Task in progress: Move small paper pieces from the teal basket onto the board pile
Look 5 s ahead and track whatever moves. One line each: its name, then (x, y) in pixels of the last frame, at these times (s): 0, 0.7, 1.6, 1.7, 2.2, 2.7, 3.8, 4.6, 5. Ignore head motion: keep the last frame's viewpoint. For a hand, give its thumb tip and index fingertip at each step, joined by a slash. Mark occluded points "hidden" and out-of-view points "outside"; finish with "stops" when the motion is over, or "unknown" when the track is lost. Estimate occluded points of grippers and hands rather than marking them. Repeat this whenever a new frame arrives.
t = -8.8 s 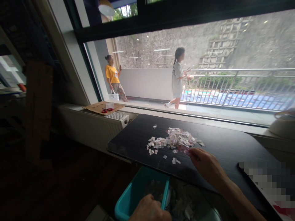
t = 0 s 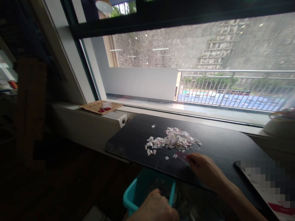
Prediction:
teal plastic basket: (150, 193) (151, 193) (151, 192) (151, 192) (152, 190) (148, 189) (134, 187) (139, 188) (140, 188)
translucent pink ruler: (183, 157) (181, 157) (177, 162) (174, 161) (173, 163) (161, 170) (163, 153) (163, 153) (165, 154)
left hand: outside outside outside outside outside outside (151, 220)/outside outside outside
right hand: (189, 160)/(186, 163) (189, 163)/(185, 164) (185, 167)/(183, 172) (182, 164)/(180, 168) (180, 168)/(176, 171) (168, 174)/(164, 179) (170, 157)/(166, 161) (171, 156)/(167, 159) (172, 157)/(169, 161)

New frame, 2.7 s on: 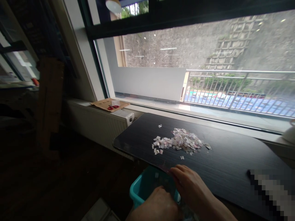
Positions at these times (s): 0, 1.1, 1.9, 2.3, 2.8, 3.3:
teal plastic basket: (154, 187) (141, 184) (146, 185) (147, 186) (147, 186) (142, 185)
translucent pink ruler: (168, 170) (170, 153) (170, 153) (172, 154) (162, 165) (165, 153)
left hand: outside (158, 219)/(158, 220) outside outside outside (158, 220)/outside
right hand: (175, 175)/(171, 179) (177, 157)/(173, 161) (179, 157)/(174, 160) (179, 158)/(176, 162) (171, 168)/(166, 173) (171, 156)/(166, 159)

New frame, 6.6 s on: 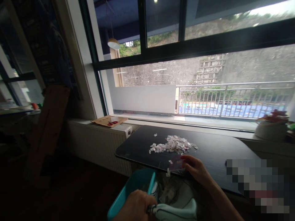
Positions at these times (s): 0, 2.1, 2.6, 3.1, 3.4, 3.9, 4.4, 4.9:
teal plastic basket: (134, 193) hidden hidden (152, 193) (151, 194) (157, 198) stops
translucent pink ruler: (177, 163) (182, 150) (186, 149) (183, 154) (183, 156) (183, 157) (183, 158) (180, 161)
right hand: (183, 163)/(180, 159) (188, 151)/(186, 149) (191, 154)/(188, 150) (190, 155)/(187, 152) (191, 158)/(186, 154) (189, 159)/(185, 155) (190, 160)/(185, 156) (186, 161)/(183, 158)

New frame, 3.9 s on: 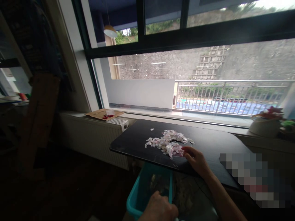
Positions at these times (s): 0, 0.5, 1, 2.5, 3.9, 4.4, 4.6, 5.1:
translucent pink ruler: (178, 151) (179, 151) (175, 154) (174, 153) (173, 155) (171, 158) (169, 160) (175, 153)
right hand: (184, 153)/(181, 149) (185, 154)/(181, 150) (182, 155)/(178, 152) (179, 156)/(176, 153) (178, 157)/(175, 155) (176, 159)/(173, 157) (174, 160)/(171, 159) (179, 155)/(176, 153)

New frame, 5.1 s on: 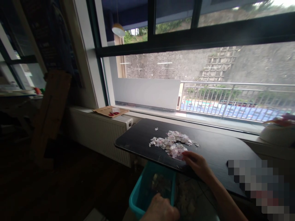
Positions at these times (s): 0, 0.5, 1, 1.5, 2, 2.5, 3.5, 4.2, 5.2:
translucent pink ruler: (179, 154) (181, 153) (185, 153) (188, 153) (186, 153) (188, 153) (187, 154) (185, 154) (189, 155)
right hand: (183, 156)/(181, 155) (187, 155)/(185, 153) (191, 155)/(188, 153) (194, 155)/(192, 150) (193, 156)/(190, 150) (194, 156)/(190, 150) (192, 156)/(189, 150) (192, 157)/(188, 151) (196, 157)/(192, 153)

